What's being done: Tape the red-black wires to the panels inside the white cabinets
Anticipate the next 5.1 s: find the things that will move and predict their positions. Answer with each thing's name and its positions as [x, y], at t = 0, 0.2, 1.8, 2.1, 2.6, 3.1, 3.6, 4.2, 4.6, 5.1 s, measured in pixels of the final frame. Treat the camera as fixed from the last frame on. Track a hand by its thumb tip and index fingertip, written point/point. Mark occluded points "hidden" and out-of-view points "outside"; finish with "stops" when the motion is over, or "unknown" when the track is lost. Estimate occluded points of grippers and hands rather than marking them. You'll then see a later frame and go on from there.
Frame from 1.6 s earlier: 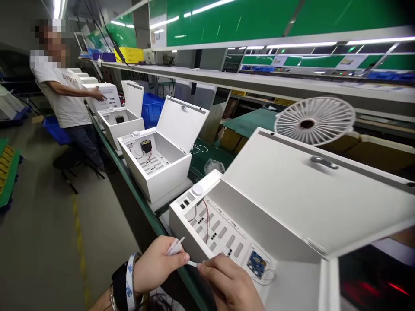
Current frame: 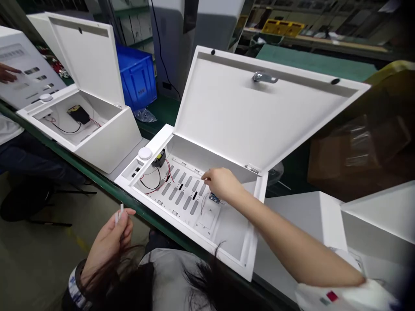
bunch of white tape strips: [119, 215] [111, 189] hidden hidden [87, 188] [84, 191] [111, 183] [135, 188] [136, 194] [96, 193]
white tape strip: [203, 179] [186, 173] hidden hidden hidden hidden hidden hidden hidden hidden
white tape strip: hidden hidden hidden hidden hidden hidden hidden [148, 195] [143, 200] [177, 180]
left hand: [128, 208]/[134, 211] [119, 187]/[125, 190] unknown
right hand: [209, 180]/[203, 180] [190, 177]/[187, 176] [172, 179]/[172, 181] [170, 179]/[169, 177] [178, 184]/[176, 183] [181, 184]/[174, 180] [143, 175]/[145, 171] [151, 193]/[151, 196] [147, 203]/[141, 208] [180, 181]/[177, 181]

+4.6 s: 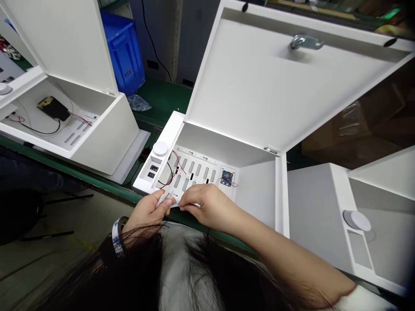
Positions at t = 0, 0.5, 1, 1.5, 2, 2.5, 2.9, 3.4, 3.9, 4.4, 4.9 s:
bunch of white tape strips: [165, 199] [114, 206] [114, 210] [115, 210] [119, 208] [116, 205] [123, 193] [185, 186] [183, 189] [134, 186] [133, 185]
white tape strip: [176, 205] [188, 171] [179, 173] [176, 172] [175, 172] hidden hidden hidden hidden hidden hidden
white tape strip: hidden hidden hidden hidden hidden hidden hidden hidden [198, 197] [192, 172] [191, 176]
left hand: [175, 198]/[174, 203] [126, 203]/[128, 206] [125, 207]/[129, 209] [125, 206]/[129, 210] [129, 205]/[132, 209] [127, 201]/[130, 204] [136, 193]/[137, 190] [203, 186]/[194, 204] [195, 190]/[194, 192] [150, 184]/[149, 180] [150, 183]/[148, 181]
right hand: [182, 207]/[178, 214] [192, 172]/[188, 172] [183, 175]/[180, 176] [183, 174]/[181, 176] [178, 174]/[175, 174] [192, 181]/[188, 181] [191, 170]/[189, 170] [199, 190]/[198, 189] [205, 196]/[202, 200] [198, 174]/[194, 172] [196, 177]/[192, 178]

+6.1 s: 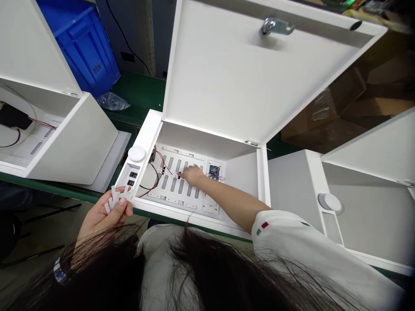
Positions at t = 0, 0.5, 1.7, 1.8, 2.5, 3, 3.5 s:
bunch of white tape strips: [115, 198] [142, 198] [97, 203] [98, 202] [100, 203] [100, 203] [91, 209]
white tape strip: hidden [167, 176] [179, 178] [179, 177] [177, 177] [176, 174] hidden
left hand: [130, 199]/[130, 190] [159, 199]/[156, 200] [112, 200]/[117, 194] [113, 199]/[117, 193] [117, 200]/[119, 194] [115, 203]/[118, 194] [109, 207]/[111, 194]
right hand: [188, 177]/[178, 174] [172, 178]/[169, 176] [185, 179]/[179, 179] [184, 179]/[179, 179] [182, 179]/[176, 177] [187, 179]/[176, 175] [193, 181]/[186, 179]

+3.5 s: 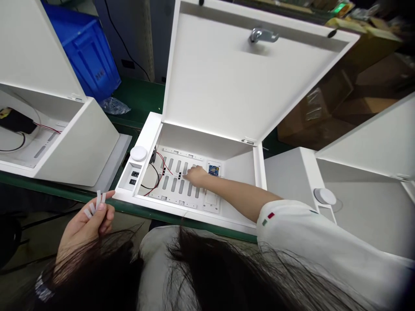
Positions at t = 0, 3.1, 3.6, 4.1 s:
bunch of white tape strips: [97, 204] [146, 177] stops
left hand: [113, 202]/[115, 192] [157, 176]/[158, 172] stops
right hand: [193, 180]/[186, 179] [202, 181]/[193, 179] [200, 180]/[194, 179] [199, 181]/[197, 181]

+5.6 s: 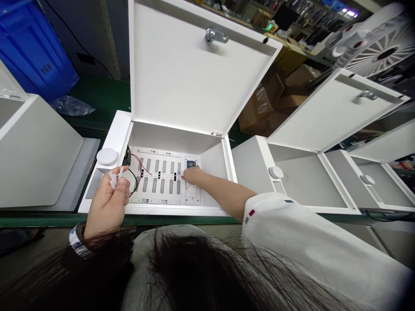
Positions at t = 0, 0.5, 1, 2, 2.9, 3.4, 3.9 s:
bunch of white tape strips: [115, 178] [119, 180] [144, 170] [120, 170] stops
white tape strip: hidden hidden [152, 174] [173, 172] [174, 178] [171, 178] hidden
left hand: [129, 176]/[126, 169] [134, 177]/[133, 177] [154, 170]/[155, 178] [131, 167]/[135, 170] stops
right hand: [187, 179]/[187, 178] [189, 179]/[185, 177] [155, 177]/[154, 174] [181, 173]/[175, 173] [177, 179]/[175, 181] [176, 180]/[171, 180] [183, 182]/[184, 180]

